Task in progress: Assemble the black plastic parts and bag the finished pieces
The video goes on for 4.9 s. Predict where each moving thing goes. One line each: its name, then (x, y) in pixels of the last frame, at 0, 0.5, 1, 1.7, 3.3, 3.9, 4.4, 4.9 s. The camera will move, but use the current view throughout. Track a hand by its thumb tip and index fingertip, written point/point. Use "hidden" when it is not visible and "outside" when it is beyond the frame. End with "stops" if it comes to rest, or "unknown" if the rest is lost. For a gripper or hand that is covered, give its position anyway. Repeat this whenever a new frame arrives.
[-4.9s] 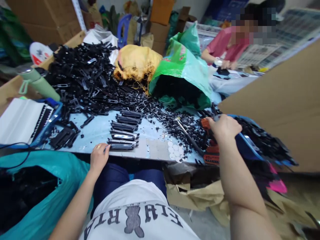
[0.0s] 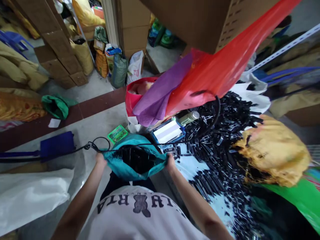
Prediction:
bunch of assembled black plastic pieces: (206, 184) (206, 184) (206, 184) (206, 184) (196, 177) hidden hidden hidden
teal woven sack: (135, 158) (141, 157) (141, 159) (143, 166) stops
green woven sack: (290, 210) (290, 210) (290, 210) (290, 210) (290, 210) (290, 210) (290, 210) outside
right hand: (167, 153)/(167, 154) (175, 156)/(175, 158) unknown

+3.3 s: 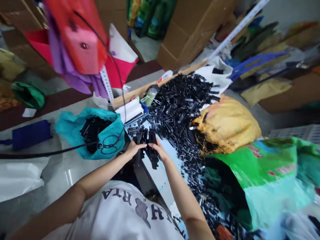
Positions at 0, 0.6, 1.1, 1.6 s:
green woven sack: (260, 180) (260, 180) (260, 180) (281, 185)

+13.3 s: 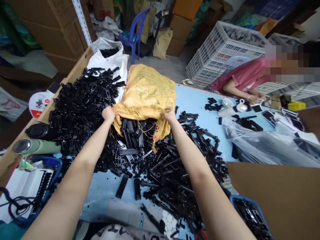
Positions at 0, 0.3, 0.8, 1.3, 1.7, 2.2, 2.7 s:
heap of black plastic parts: (85, 113) (89, 118) (86, 116) (76, 127) (78, 160) (64, 203) (64, 203)
long black plastic channel: (138, 189) (138, 189) (138, 189) (138, 189) (138, 189) (137, 202) (137, 211)
left hand: (115, 111)/(115, 111) (96, 99)/(86, 92) (95, 119)/(92, 115) (91, 145)/(91, 139) (95, 179)/(92, 173) (115, 219)/(114, 210) (108, 217)/(108, 210)

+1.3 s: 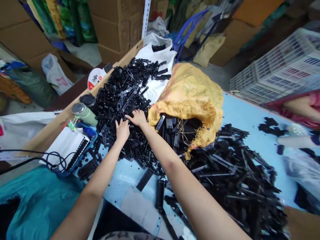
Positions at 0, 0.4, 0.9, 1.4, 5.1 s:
heap of black plastic parts: (122, 103) (124, 133) (106, 167) (106, 167) hidden
short black plastic strip: hidden hidden (134, 202) (131, 199) (148, 215)
long black plastic channel: (160, 194) (160, 194) (160, 203) (160, 211) (164, 207)
left hand: (130, 126)/(130, 121) (128, 159)/(126, 152) (133, 207)/(135, 199) (127, 202)/(128, 196) (145, 226)/(150, 209)
right hand: (126, 116)/(132, 112) (134, 134)/(135, 127) outside/(158, 235) (176, 239)/(177, 230) (166, 223)/(166, 216)

